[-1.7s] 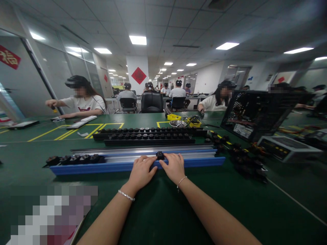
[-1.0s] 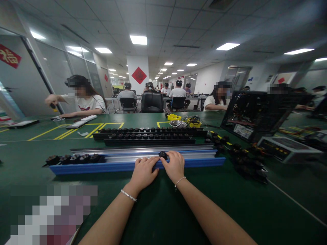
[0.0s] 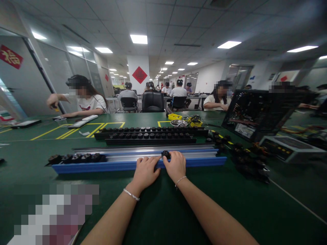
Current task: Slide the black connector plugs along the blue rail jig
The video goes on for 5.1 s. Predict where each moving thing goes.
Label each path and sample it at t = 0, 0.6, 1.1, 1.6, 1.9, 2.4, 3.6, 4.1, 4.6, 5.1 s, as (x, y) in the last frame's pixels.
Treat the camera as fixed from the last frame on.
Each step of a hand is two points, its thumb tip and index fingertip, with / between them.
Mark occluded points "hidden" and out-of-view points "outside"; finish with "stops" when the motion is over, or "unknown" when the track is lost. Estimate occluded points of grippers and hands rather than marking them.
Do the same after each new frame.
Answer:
black connector plug: (166, 155) (167, 155) (169, 155) (171, 155) (171, 154) (173, 154) (177, 155) (179, 155) (180, 155) (182, 154)
left hand: (159, 168)/(161, 157) (158, 168)/(161, 158) (158, 167)/(161, 159) (158, 167)/(161, 158) (158, 167)/(161, 158) (157, 166)/(161, 158) (154, 164)/(160, 158) stops
right hand: (166, 156)/(168, 156) (167, 156)/(169, 156) (169, 156)/(171, 155) (170, 156)/(172, 155) (172, 156)/(173, 156) (173, 156)/(174, 155) (176, 155)/(178, 155) (178, 155)/(180, 154) (179, 155)/(181, 155) (180, 155)/(183, 154)

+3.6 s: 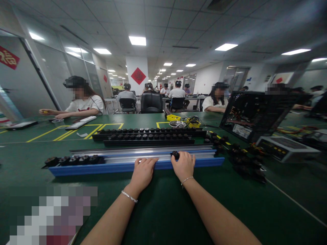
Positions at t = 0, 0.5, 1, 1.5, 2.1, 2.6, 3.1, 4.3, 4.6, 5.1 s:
black connector plug: (175, 156) (177, 156) (178, 155) (180, 155) (181, 155) (183, 155) (184, 155) stops
right hand: (174, 156)/(177, 156) (176, 156)/(178, 155) (177, 155)/(180, 156) (179, 156)/(181, 155) (180, 155)/(183, 155) (181, 155)/(184, 155) (182, 155)/(185, 155) stops

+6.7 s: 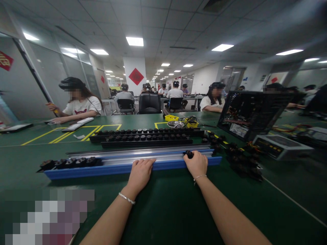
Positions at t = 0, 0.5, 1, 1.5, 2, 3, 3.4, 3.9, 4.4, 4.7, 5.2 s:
black connector plug: (189, 154) (190, 154) (192, 154) (195, 154) (197, 154) (201, 153) (203, 153) (204, 153) (205, 153) stops
right hand: (187, 155)/(190, 155) (188, 155)/(191, 155) (190, 155)/(193, 155) (192, 155)/(196, 155) (194, 154)/(198, 154) (198, 154)/(202, 154) (200, 154)/(203, 153) (201, 154)/(204, 153) (202, 154)/(206, 153) stops

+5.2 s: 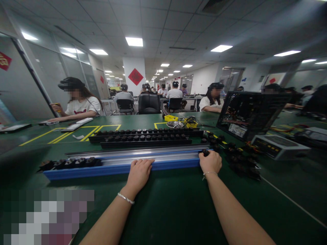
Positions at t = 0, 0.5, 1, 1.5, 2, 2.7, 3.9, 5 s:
black connector plug: (206, 153) (206, 153) (207, 153) (208, 152) (210, 153) (213, 153) (217, 153) (223, 153)
right hand: (203, 154)/(207, 153) (204, 154)/(207, 152) (204, 154)/(208, 152) (206, 154)/(209, 151) (207, 154)/(211, 151) (210, 153)/(213, 151) (214, 153)/(217, 150) (218, 152)/(222, 151)

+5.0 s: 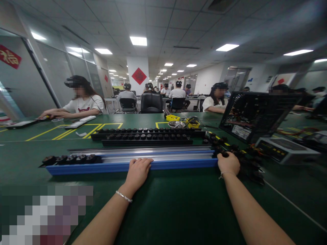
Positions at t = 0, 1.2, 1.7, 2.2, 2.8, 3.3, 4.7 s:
left hand: (150, 165)/(153, 161) (149, 165)/(153, 162) (144, 159)/(145, 154) (106, 156)/(95, 155) (107, 157)/(100, 157) (107, 158)/(100, 157) (107, 158)/(103, 157)
right hand: (219, 154)/(224, 153) (225, 157)/(228, 155) (224, 159)/(226, 153) (226, 162)/(225, 153) (220, 154)/(216, 149) (213, 154)/(209, 151) (214, 154)/(211, 150)

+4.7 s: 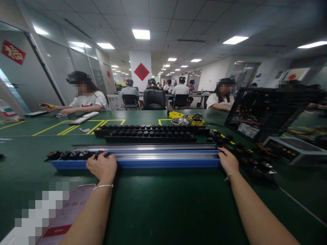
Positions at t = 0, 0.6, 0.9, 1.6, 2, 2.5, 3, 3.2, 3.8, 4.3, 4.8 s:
black connector plug: (104, 155) (103, 155) (103, 155) (105, 156) (107, 155) (109, 155) (111, 155) (112, 155) (114, 155) (116, 154) (117, 155)
left hand: (110, 155)/(106, 153) (111, 155)/(108, 153) (111, 156)/(110, 154) (110, 156)/(111, 155) (110, 155)/(102, 153) (114, 154)/(104, 153) (115, 154)/(105, 152) (116, 154)/(106, 152) (118, 154)/(108, 151) stops

